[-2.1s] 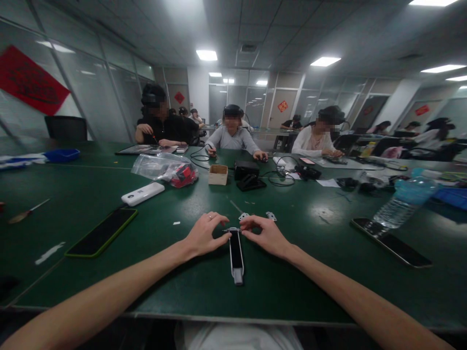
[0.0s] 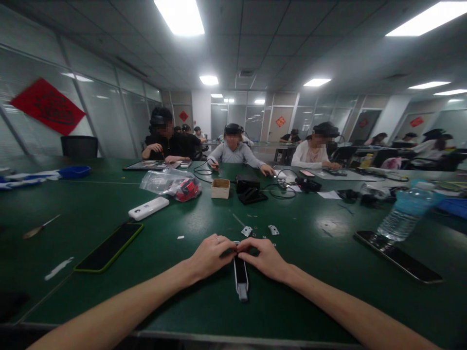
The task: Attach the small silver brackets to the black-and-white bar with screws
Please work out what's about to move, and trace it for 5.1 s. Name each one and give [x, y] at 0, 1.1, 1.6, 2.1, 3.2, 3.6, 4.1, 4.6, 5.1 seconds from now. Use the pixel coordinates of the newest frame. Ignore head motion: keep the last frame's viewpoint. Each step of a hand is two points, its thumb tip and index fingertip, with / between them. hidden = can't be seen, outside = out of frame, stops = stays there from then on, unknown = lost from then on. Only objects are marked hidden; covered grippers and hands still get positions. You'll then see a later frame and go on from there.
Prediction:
left hand: [233, 253]/[237, 248] [225, 249]/[227, 245] [228, 248]/[230, 246] [230, 247]/[231, 246] [237, 255]/[240, 250] [224, 241]/[225, 241] [226, 248]/[226, 247] stops
right hand: [239, 256]/[235, 252] [249, 246]/[246, 243] [248, 246]/[245, 244] [248, 246]/[245, 244] [239, 251]/[241, 245] [250, 242]/[249, 242] [250, 246]/[247, 246] stops

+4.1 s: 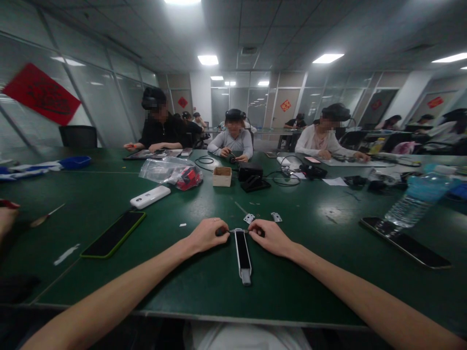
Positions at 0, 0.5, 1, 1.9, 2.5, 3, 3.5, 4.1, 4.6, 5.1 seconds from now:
black-and-white bar: [243, 255] [243, 255] [243, 254] [243, 254] [243, 255] [243, 255] [243, 255] [253, 255] [257, 255] [259, 254]
left hand: [227, 235]/[228, 234] [228, 235]/[229, 233] [228, 235]/[230, 233] [231, 234]/[230, 232] [228, 235]/[231, 232] [230, 233]/[233, 231] [230, 232]/[231, 233] [233, 240]/[232, 240] [232, 242]/[235, 243] [231, 246]/[236, 250]

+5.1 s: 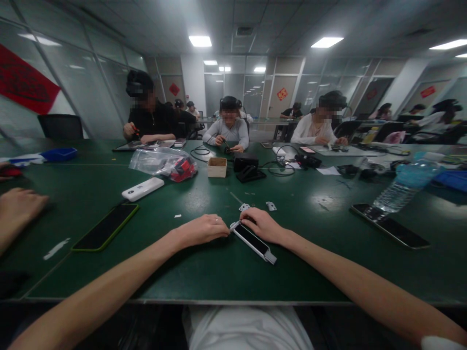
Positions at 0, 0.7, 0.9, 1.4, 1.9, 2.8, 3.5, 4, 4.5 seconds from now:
left hand: [226, 235]/[231, 239] [227, 236]/[229, 241] [227, 232]/[229, 236] [230, 232]/[229, 232] [227, 234]/[231, 238] [227, 232]/[230, 232] [227, 232]/[229, 230] [226, 232]/[227, 236] [228, 229]/[228, 230]
right hand: [243, 221]/[241, 222] [241, 219]/[239, 222] [243, 220]/[240, 224] [243, 221]/[241, 224] [243, 220]/[240, 224] [230, 202]/[219, 184] [237, 240]/[246, 233] [241, 240]/[243, 232] [242, 239]/[244, 232]

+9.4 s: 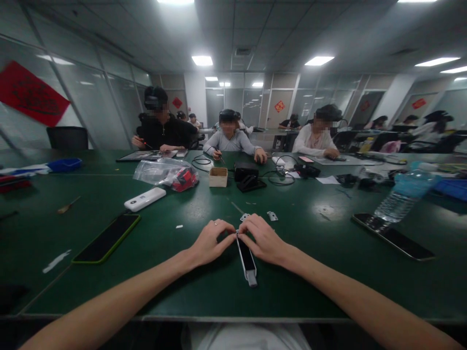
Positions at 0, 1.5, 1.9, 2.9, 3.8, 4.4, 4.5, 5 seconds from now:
right hand: [241, 234]/[241, 236] [250, 234]/[249, 236] stops

